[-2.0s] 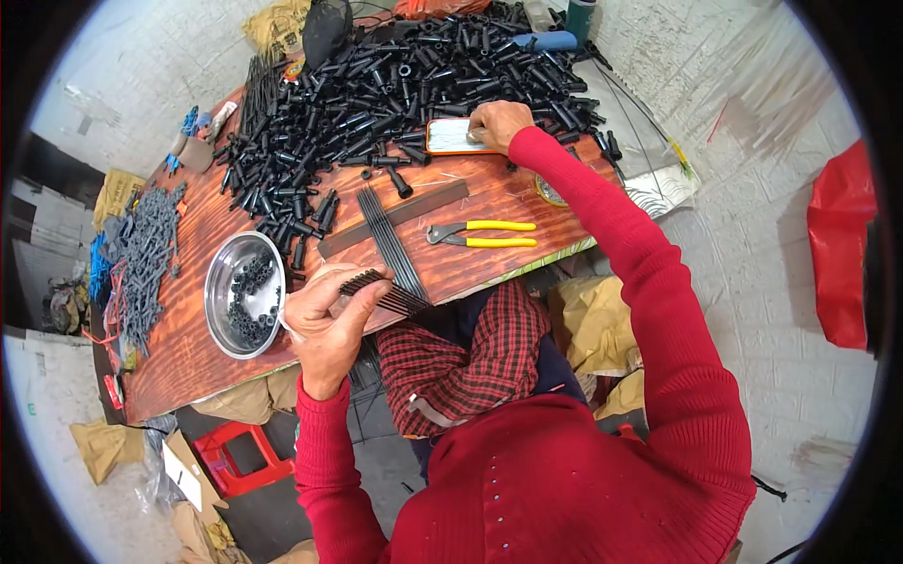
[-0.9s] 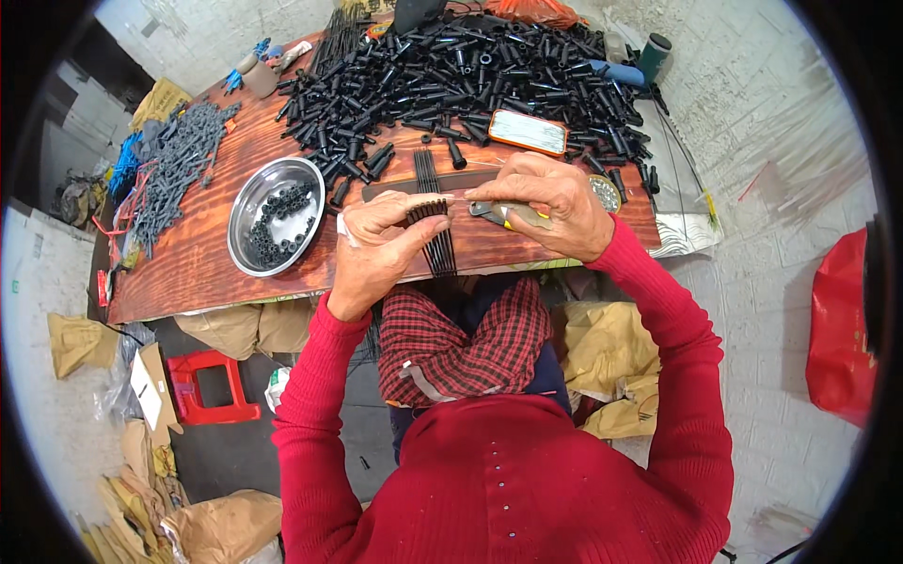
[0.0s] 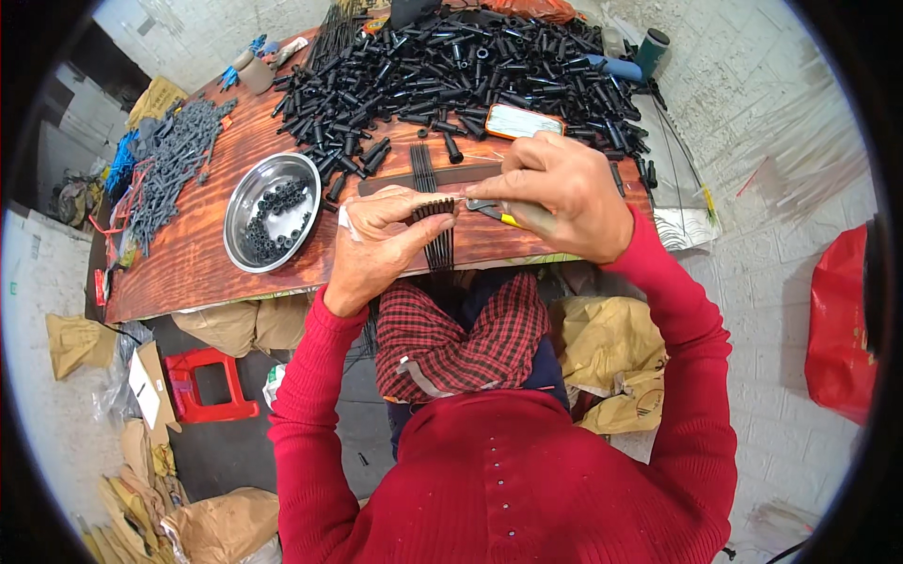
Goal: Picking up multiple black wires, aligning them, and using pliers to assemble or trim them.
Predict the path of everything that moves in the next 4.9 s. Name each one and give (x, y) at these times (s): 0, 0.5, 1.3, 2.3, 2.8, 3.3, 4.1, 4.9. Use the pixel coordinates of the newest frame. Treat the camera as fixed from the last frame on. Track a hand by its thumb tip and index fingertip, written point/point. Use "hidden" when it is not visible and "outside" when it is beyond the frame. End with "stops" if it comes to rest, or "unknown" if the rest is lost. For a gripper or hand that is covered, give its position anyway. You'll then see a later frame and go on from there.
bundle of long black metal ribs: (436, 237) (441, 239) (440, 240) (440, 227) (430, 234) (433, 230) (433, 246) (435, 259)
thin silver wire: (463, 199) (457, 201) (451, 199) (453, 223) (425, 263) (394, 278) (439, 308) (478, 326)
left hand: (447, 226)/(452, 200) (454, 228)/(462, 199) (452, 225)/(461, 194) (454, 279)/(458, 253) (452, 256)/(448, 207) (456, 277)/(454, 219) (461, 279)/(449, 217) (459, 271)/(443, 213)
right hand: (512, 199)/(479, 183) (506, 209)/(480, 192) (495, 203)/(483, 187) (434, 247)/(427, 227) (419, 269)/(405, 245) (509, 132)/(505, 125) (526, 118)/(526, 115) (472, 141)/(457, 134)

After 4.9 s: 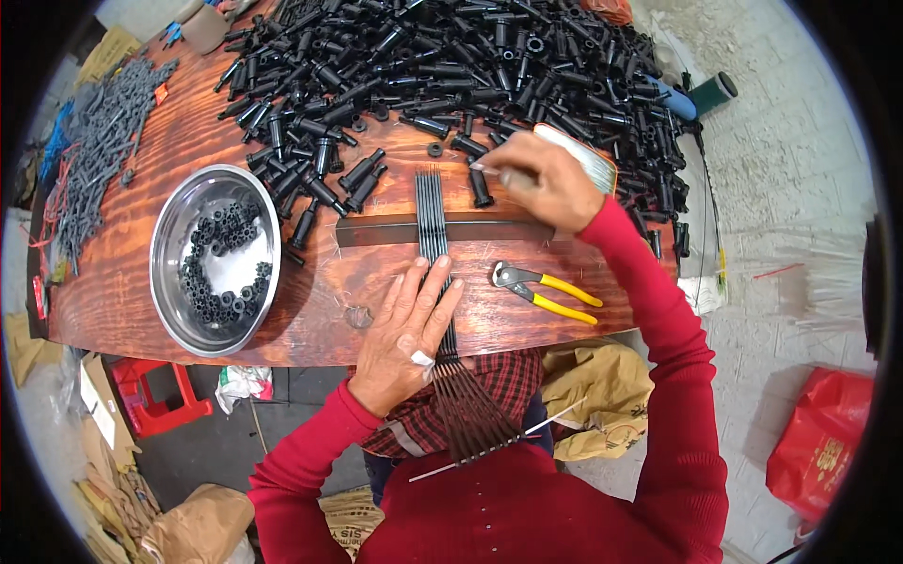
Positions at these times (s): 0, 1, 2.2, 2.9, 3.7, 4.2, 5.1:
bundle of long black metal ribs: (446, 345) hidden hidden (431, 347) (437, 384) stops
thin silver wire: (501, 444) hidden hidden (516, 495) (473, 508) (452, 518) (456, 524)
thin silver wire: (487, 169) (431, 172) (423, 175) (413, 175) (428, 268) stops
right hand: (511, 177)/(490, 162) (469, 182)/(439, 165) (451, 177)/(433, 164) (447, 177)/(418, 165) (583, 182)/(574, 168) (559, 160)/(562, 153) (575, 136)/(569, 140)

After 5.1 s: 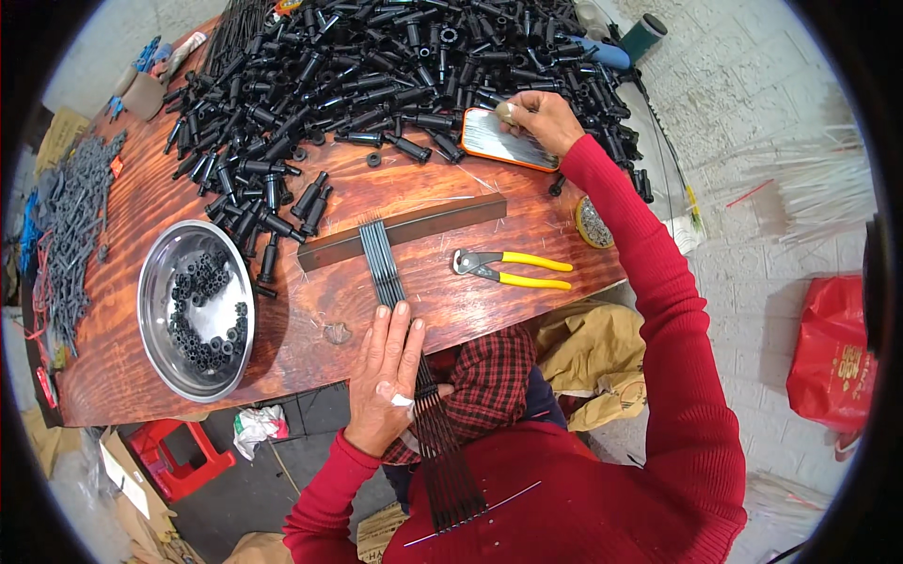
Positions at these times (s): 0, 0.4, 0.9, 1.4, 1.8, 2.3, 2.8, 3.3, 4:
thin silver wire: (476, 515) (499, 516) (506, 522) (513, 528) stops
thin silver wire: hidden (427, 157) (398, 204) (393, 204) (389, 206) (383, 208) (379, 208) stops
right hand: (506, 112)/(503, 118) (437, 149)/(426, 150) (404, 203)/(397, 200) (398, 204)/(390, 202) (395, 203)/(390, 203) (394, 205)/(387, 204) (390, 206)/(382, 202) (386, 206)/(380, 201) (378, 160)/(357, 167)

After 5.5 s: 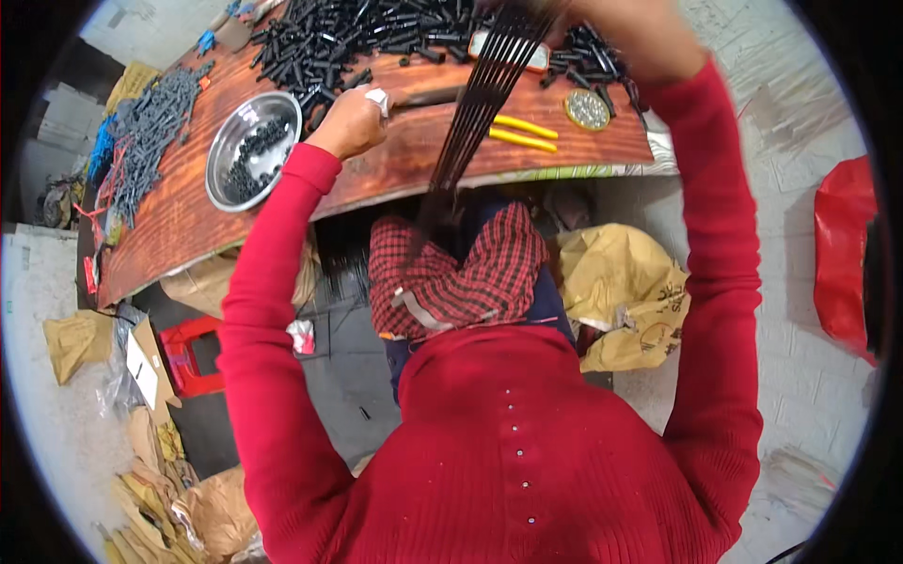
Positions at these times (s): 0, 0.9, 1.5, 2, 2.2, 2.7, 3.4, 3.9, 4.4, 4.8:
bundle of long black metal ribs: (477, 106) (506, 189) (430, 309) (429, 329) (464, 292) (471, 184) (438, 33) outside outside (450, 152)
thin silver wire: hidden (592, 30) hidden hidden hidden (612, 341) (507, 335) (522, 319) hidden hidden
thin silver wire: hidden (455, 335) (403, 331) (406, 345) (403, 301) (400, 138) hidden hidden hidden hidden
thin silver wire: hidden (452, 342) (395, 334) (398, 347) (395, 301) (392, 133) hidden hidden hidden hidden
left hand: (389, 118)/(396, 102) (445, 333)/(450, 330) (401, 331)/(406, 333) (407, 341)/(410, 339) (438, 269)/(443, 258) (429, 209)/(437, 183) outside unknown
right hand: outside (544, 96)/(535, 100) (462, 302)/(465, 289) (442, 333)/(453, 345) (461, 298)/(465, 309) (440, 159)/(447, 187) outside unknown

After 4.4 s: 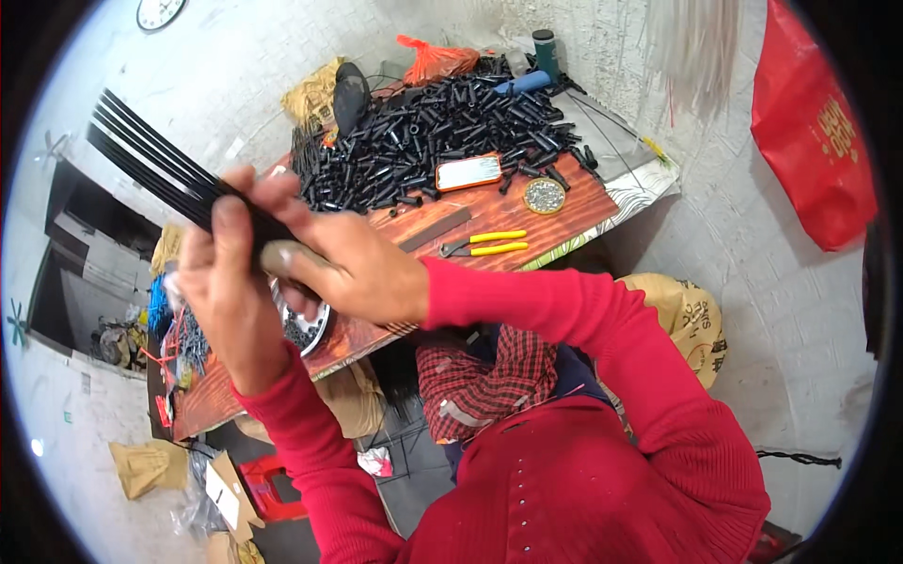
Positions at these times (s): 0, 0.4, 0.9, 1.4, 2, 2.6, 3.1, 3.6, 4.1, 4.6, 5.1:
bundle of long black metal ribs: (275, 240) (418, 288) (406, 279) (411, 265) (499, 406) (499, 424) (500, 422) (500, 419) (502, 418) (503, 406) (500, 394)
left hand: (223, 204)/(247, 178) (409, 256)/(418, 243) (400, 250)/(410, 239) (378, 237)/(411, 224) (451, 280)/(465, 276) (423, 311)/(434, 293) (412, 300)/(416, 289) (414, 299)/(419, 289) (417, 304)/(421, 294) (350, 247)/(348, 238) (361, 236)/(360, 231)
right hand: (272, 260)/(252, 224) (421, 295)/(411, 289) (386, 199)/(376, 198) (358, 208)/(363, 214) (579, 380)/(532, 373) (446, 329)/(441, 333) (440, 329)/(430, 320) (438, 317)/(431, 315) (440, 323)/(437, 324) (443, 309)/(447, 314) (448, 298)/(453, 302)

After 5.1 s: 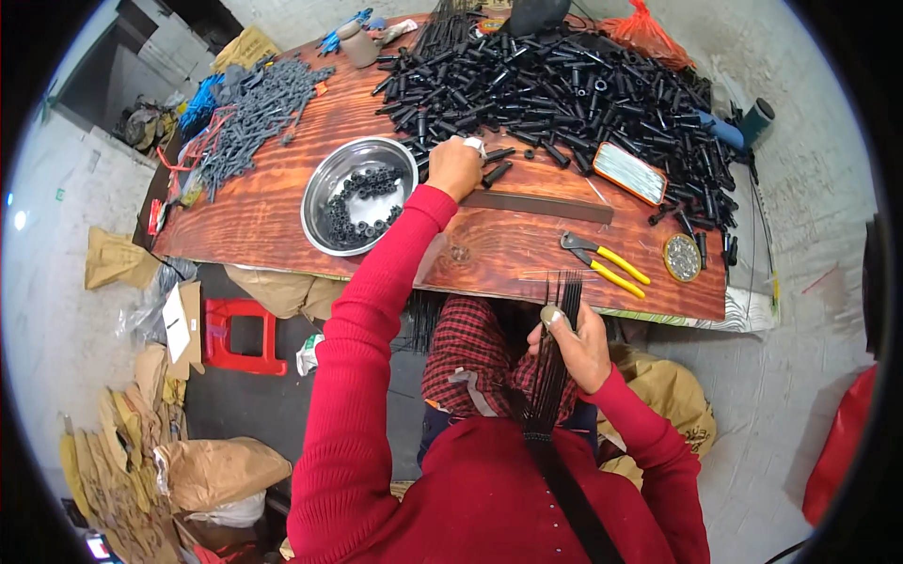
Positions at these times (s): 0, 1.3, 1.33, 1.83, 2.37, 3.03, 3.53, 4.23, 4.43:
bundle of long black metal ribs: (538, 437) (557, 426) (557, 426) (560, 424) (561, 414) (565, 416) (567, 433) (545, 467) (544, 465)
thin silver wire: (559, 282) hidden hidden hidden hidden hidden hidden (567, 316) (564, 314)
thin silver wire: (559, 274) hidden hidden hidden hidden hidden hidden (570, 305) (567, 302)
handful of black plastic tubes: hidden hidden hidden (514, 141) (530, 138) (515, 142) (515, 152) (518, 291) (516, 290)
left hand: (478, 155)/(478, 149) (517, 140)/(505, 132) (526, 143)/(513, 136) (524, 145)/(517, 141) (538, 144)/(519, 136) (527, 147)/(514, 141) (526, 165)/(525, 160) (528, 306)/(538, 297) (525, 303)/(542, 291)
right hand: (551, 310)/(547, 309) (556, 308)/(549, 306) (557, 308)/(550, 306) (561, 307)/(555, 303) (561, 304)/(552, 300) (567, 303)/(558, 302) (579, 317)/(565, 317) (565, 354)/(548, 350) (560, 351)/(544, 347)

